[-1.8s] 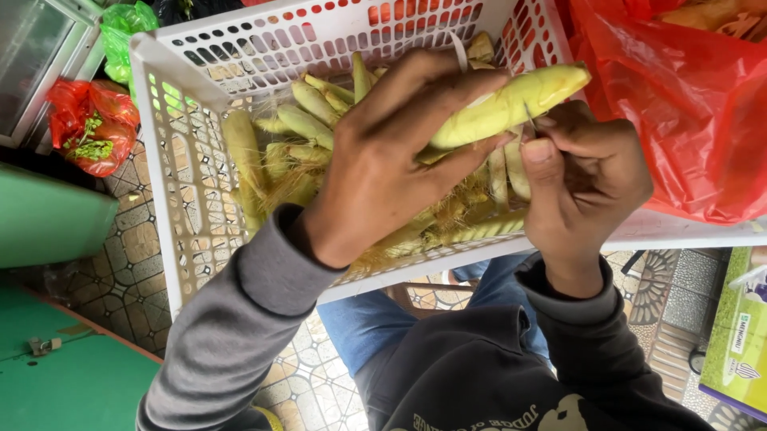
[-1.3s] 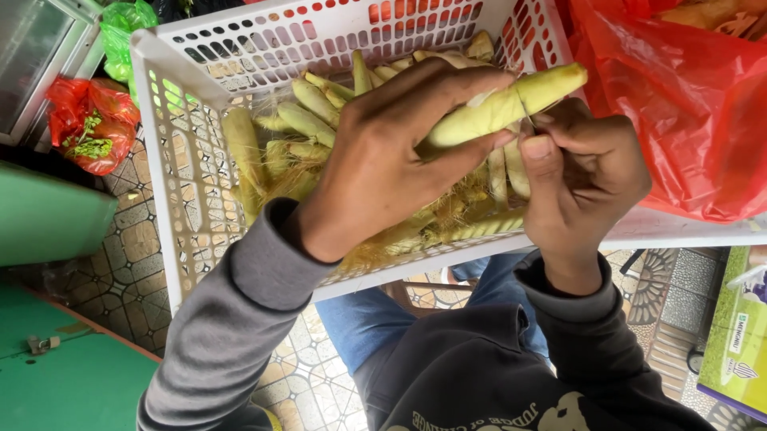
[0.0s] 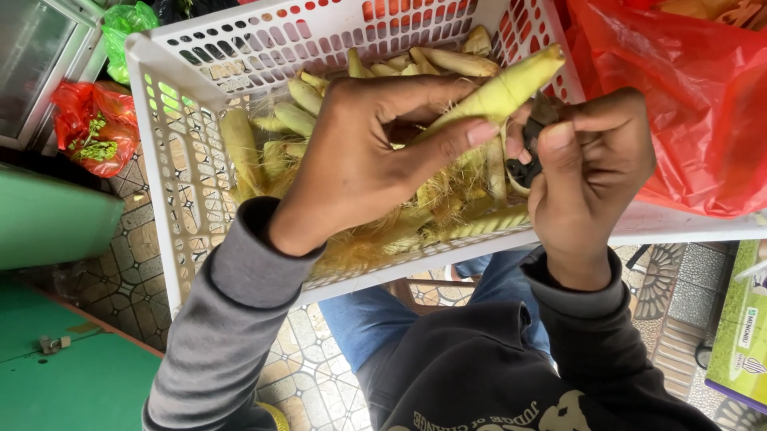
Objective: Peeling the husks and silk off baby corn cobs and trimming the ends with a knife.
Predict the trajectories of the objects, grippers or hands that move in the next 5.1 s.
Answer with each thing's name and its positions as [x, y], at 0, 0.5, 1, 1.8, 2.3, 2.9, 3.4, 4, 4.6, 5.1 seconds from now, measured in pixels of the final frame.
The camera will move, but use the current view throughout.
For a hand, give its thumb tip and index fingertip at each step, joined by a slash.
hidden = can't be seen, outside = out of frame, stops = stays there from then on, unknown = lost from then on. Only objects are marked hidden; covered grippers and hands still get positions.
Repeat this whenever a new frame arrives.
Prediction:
black utility knife: [532, 144] [526, 133] [520, 128] [506, 136] [497, 137] [464, 143] [523, 209] [548, 109] [559, 104] [552, 105]
slender baby corn cob: [491, 102] [484, 101] [478, 103] [438, 57] [439, 53] [384, 41] [327, 55] [499, 77] [503, 82] [507, 70]
pale yellow-green corn husk: hidden hidden hidden hidden hidden hidden hidden hidden [474, 96] [444, 77]
left hand: [488, 138]/[491, 92] [485, 134]/[484, 91] [479, 127]/[483, 90] [445, 103]/[427, 22] [448, 104]/[426, 22] [405, 77]/[371, 7] [289, 37]/[263, 12] [476, 136]/[469, 76] [490, 144]/[470, 94] [469, 109]/[446, 70]
right hand: [556, 130]/[571, 131] [533, 121]/[545, 132] [522, 122]/[540, 128] [486, 113]/[489, 105] [481, 112]/[488, 116] [442, 114]/[449, 109] [418, 119]/[417, 117] [528, 67]/[516, 85] [553, 60]/[531, 12] [531, 70]/[528, 51]

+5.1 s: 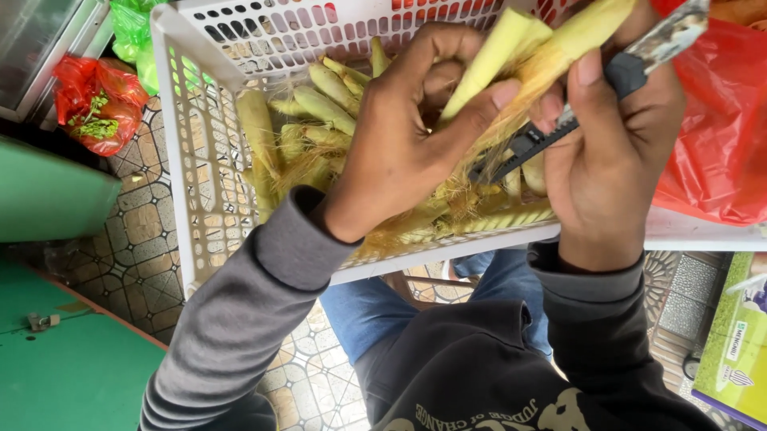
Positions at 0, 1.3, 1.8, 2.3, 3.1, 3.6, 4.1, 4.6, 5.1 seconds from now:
black utility knife: [596, 99] [609, 100] [619, 89] [627, 97] [611, 100] [616, 105] [604, 107] [598, 109] [595, 114]
slender baby corn cob: [554, 62] [560, 71] [577, 57] [606, 51] [586, 51] [571, 69] [582, 56] [539, 82] [552, 69]
pale yellow-green corn husk: [489, 66] [449, 86] [465, 85] [466, 99] [460, 84] [445, 98] [424, 79] hidden hidden
left hand: [511, 99]/[491, 59] [495, 127]/[473, 122] [491, 119]/[493, 96] [499, 112]/[511, 86] [510, 111]/[506, 72] [493, 101]/[493, 87] [471, 87]/[473, 85] [500, 127]/[510, 124] [505, 118]/[511, 137]
right hand: [579, 62]/[574, 44] [632, 43]/[619, 20] [667, 39]/[634, 13] [623, 63]/[630, 36] [586, 65]/[601, 48] [600, 68]/[600, 56] [601, 67]/[613, 47] [567, 90]/[601, 43] [569, 74]/[571, 60]

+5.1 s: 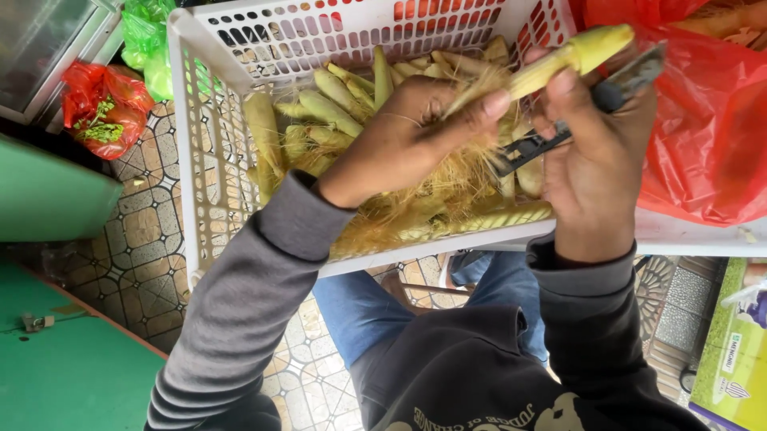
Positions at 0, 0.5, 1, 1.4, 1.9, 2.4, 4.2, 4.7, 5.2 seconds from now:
black utility knife: [581, 114] [585, 122] [584, 114] [552, 129] [552, 126] [546, 130] hidden hidden [712, 154]
slender baby corn cob: [542, 72] [568, 68] [578, 59] [536, 77] [535, 83] [523, 84] hidden hidden hidden
left hand: [498, 112]/[504, 134] [501, 108]/[482, 78] [471, 115]/[486, 96] [524, 141]/[521, 40] [452, 97]/[491, 94] [519, 100]/[512, 73] [365, 106]/[381, 91] [348, 117]/[366, 85] [288, 102]/[321, 62]
right hand: [558, 76]/[560, 65] [574, 63]/[592, 71] [596, 52]/[609, 60] [567, 68]/[554, 54] [564, 79]/[558, 68] [542, 88]/[542, 62] unknown

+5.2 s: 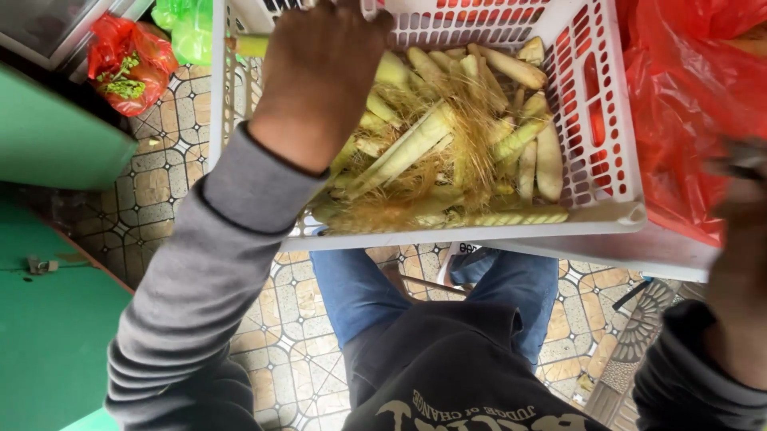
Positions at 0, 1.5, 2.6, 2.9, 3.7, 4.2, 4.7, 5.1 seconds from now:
black utility knife: [743, 162] [542, 96] [554, 109] [553, 110] [551, 111] [559, 101] [557, 110] [555, 117]
plump green baby corn cob: [300, 46] [521, 56] [525, 67] [527, 66] [517, 73] [511, 54] [508, 57] [505, 58]
left hand: [327, 63]/[364, 28] [496, 96]/[503, 17] [509, 102]/[508, 32] [514, 103]/[510, 44] [518, 120]/[516, 46] [505, 66]/[532, 31] [500, 68]/[525, 40] [500, 67]/[522, 35]
right hand: [745, 183]/[726, 148] [538, 108]/[556, 95] [551, 115]/[565, 102] [552, 113]/[566, 100] [549, 117]/[563, 102] [563, 113]/[559, 102] [536, 103]/[547, 87] [528, 103]/[541, 88]

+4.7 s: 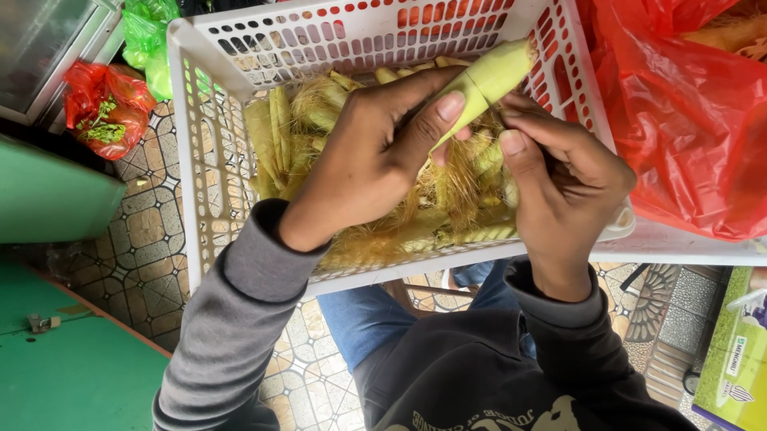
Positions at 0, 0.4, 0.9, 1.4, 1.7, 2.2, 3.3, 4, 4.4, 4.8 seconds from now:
black utility knife: [527, 138] [527, 145] [536, 146] [493, 126] [482, 130] [461, 127] [544, 84] [553, 110] [553, 94] [569, 92]
plump green baby corn cob: [467, 96] [464, 97] [402, 88] [400, 54] [399, 54] [385, 50] [425, 84] [487, 119] [481, 105] [519, 75]
green cone-shaped corn husk: hidden hidden hidden hidden hidden hidden hidden [441, 145] [419, 141] [417, 86]
left hand: [459, 111]/[483, 74] [459, 110]/[478, 70] [373, 61]/[426, 88] [410, 78]/[406, 26] [408, 80]/[402, 36] [403, 77]/outside [421, 82]/[441, 26] [456, 131]/[462, 79] [460, 115]/[462, 91] [466, 131]/[451, 49]
right hand: [504, 134]/[513, 115] [497, 133]/[507, 116] [504, 133]/[513, 123] [479, 97]/[475, 77] [464, 100]/[466, 79] [451, 99]/[443, 80] [496, 99]/outside [501, 88]/[509, 80] [534, 73]/outside [547, 61]/[535, 43]

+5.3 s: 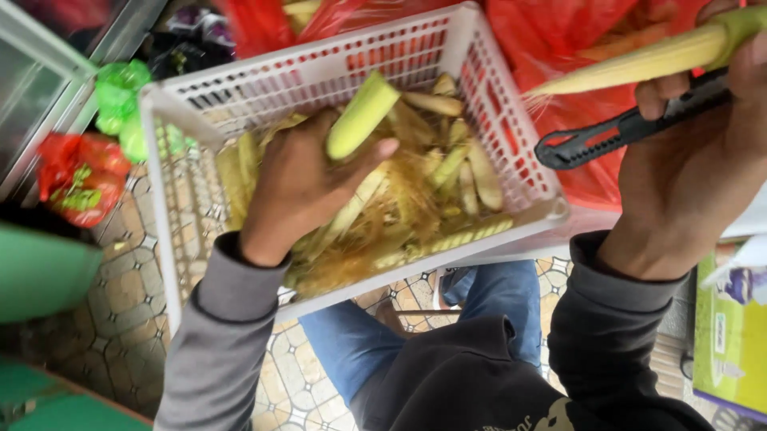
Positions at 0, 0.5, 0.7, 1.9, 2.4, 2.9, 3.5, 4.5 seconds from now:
black utility knife: [671, 110] [572, 141] [622, 132] hidden hidden [623, 175] [512, 149] [449, 143]
plump green baby corn cob: [653, 62] [511, 127] [569, 95] hidden hidden hidden hidden hidden
pale baby corn cob: hidden hidden hidden hidden hidden [251, 91] [305, 202] [414, 119]
green cone-shaped corn husk: [362, 116] [392, 142] [320, 105] [290, 119] [261, 135] [225, 155] stops
left hand: [389, 150]/[354, 159] [416, 168]/[421, 154] [378, 131]/[381, 128] [297, 138]/[276, 107] [277, 129]/[305, 122] [253, 68]/[249, 62] [285, 230]/[302, 150] [415, 149]/[395, 102]
right hand: [755, 48]/[729, 24] [560, 118]/[550, 99] [645, 91]/[624, 80] [696, 52]/[711, 48] unknown

